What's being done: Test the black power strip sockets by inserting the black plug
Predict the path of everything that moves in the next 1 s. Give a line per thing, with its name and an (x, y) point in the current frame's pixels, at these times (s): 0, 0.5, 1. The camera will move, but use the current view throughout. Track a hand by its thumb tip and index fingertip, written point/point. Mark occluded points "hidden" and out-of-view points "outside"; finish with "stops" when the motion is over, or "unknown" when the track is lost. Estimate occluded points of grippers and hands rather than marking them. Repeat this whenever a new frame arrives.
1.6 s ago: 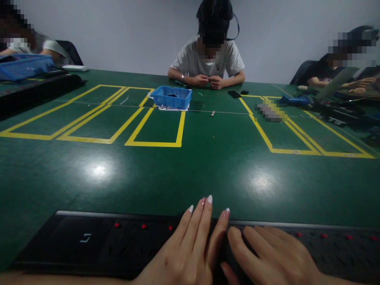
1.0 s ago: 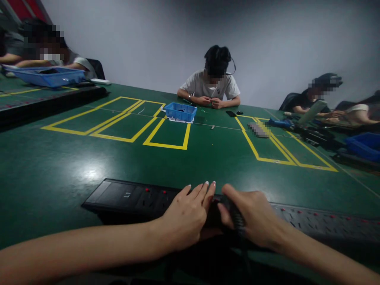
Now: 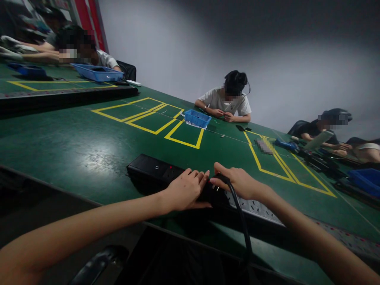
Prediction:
black plug with cord: (220, 179) (211, 187) (210, 191)
right hand: (212, 181)/(215, 178) (208, 185)/(209, 180) (209, 191)/(211, 185)

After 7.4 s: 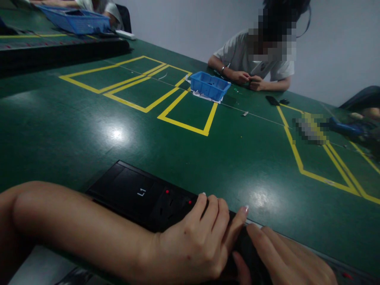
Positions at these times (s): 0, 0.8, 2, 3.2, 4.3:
black plug with cord: (248, 249) (249, 250) hidden (223, 252) (256, 253)
long black power strip: (237, 245) (239, 249) outside outside (287, 273)
left hand: (229, 239)/(246, 211) (231, 241)/(247, 210) (216, 270)/(220, 190) (209, 264)/(209, 191) (233, 247)/(239, 201)

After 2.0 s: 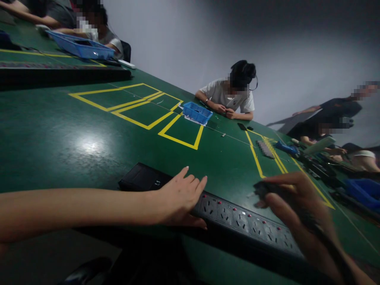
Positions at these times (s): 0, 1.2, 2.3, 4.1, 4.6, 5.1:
black plug with cord: (265, 192) (212, 213) (230, 219) (232, 220) (294, 188) (271, 206)
long black power strip: (240, 223) (241, 227) (246, 225) (242, 223) (251, 225) (249, 225)
left hand: (208, 226)/(208, 181) (203, 222)/(201, 183) (217, 219)/(220, 190) (223, 228)/(233, 195) (225, 234)/(234, 196) (213, 233)/(221, 182)
right hand: (272, 196)/(268, 185) (204, 206)/(212, 211) (231, 217)/(229, 214) (229, 218)/(225, 208) (307, 181)/(292, 182) (267, 197)/(266, 199)

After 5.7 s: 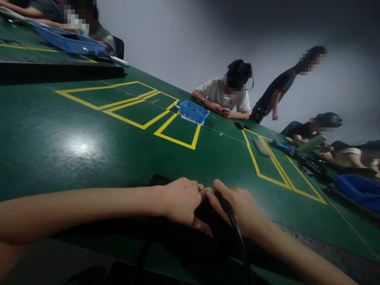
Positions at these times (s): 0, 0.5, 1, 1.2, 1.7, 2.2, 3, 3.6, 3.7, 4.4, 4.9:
black plug with cord: (220, 198) (216, 214) (215, 213) (215, 211) (214, 210) (215, 213) (215, 210) (215, 213) (215, 213) (214, 214) (216, 210)
long black power strip: (249, 230) (250, 234) (242, 224) (239, 220) (234, 218) (235, 222) (237, 220) (239, 223) (239, 224) (238, 224) (239, 221)
left hand: (214, 235)/(205, 200) (211, 234)/(218, 193) (201, 219)/(217, 189) (201, 218)/(217, 189) (202, 218)/(217, 190) (202, 217)/(216, 189) (199, 218)/(217, 190) (192, 217)/(218, 191) (192, 217)/(218, 191) (193, 216)/(215, 193) (199, 213)/(214, 193)
right hand: (210, 198)/(215, 200) (209, 212)/(212, 208) (212, 211)/(210, 201) (214, 208)/(211, 198) (215, 208)/(212, 199) (214, 212)/(211, 200) (219, 210)/(212, 198) (216, 211)/(212, 199) (214, 212)/(211, 200) (213, 216)/(211, 197) (213, 214)/(214, 194)

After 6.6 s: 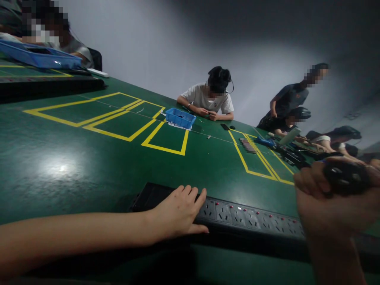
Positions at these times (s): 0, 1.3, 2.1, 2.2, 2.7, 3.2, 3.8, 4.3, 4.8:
black plug with cord: (344, 177) (187, 200) (191, 206) (194, 208) (191, 207) stops
long black power strip: (246, 222) (235, 224) (235, 222) (236, 222) (229, 214) (226, 213) stops
left hand: (209, 227)/(207, 190) (177, 223)/(180, 196) (180, 225)/(193, 182) (184, 230)/(196, 183) (186, 218)/(193, 186) (180, 213)/(193, 188) stops
right hand: (370, 163)/(325, 171) (186, 197)/(189, 195) (187, 207)/(191, 201) (187, 211)/(189, 199) (187, 207)/(187, 191) stops

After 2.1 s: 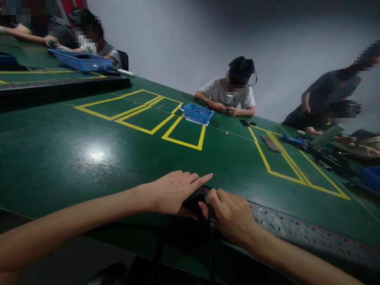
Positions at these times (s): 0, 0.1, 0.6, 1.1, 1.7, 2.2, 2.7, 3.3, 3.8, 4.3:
long black power strip: (258, 223) (259, 224) (251, 214) (247, 213) stops
left hand: (199, 217)/(213, 178) (202, 222)/(216, 179) (205, 212)/(212, 181) (198, 206)/(212, 183) (194, 205)/(211, 184) (196, 205)/(211, 184) (195, 205)/(212, 182) (193, 206)/(215, 177) (196, 205)/(216, 177) (194, 207)/(215, 178)
right hand: (206, 202)/(209, 196) (205, 205)/(208, 194) (206, 201)/(206, 185) stops

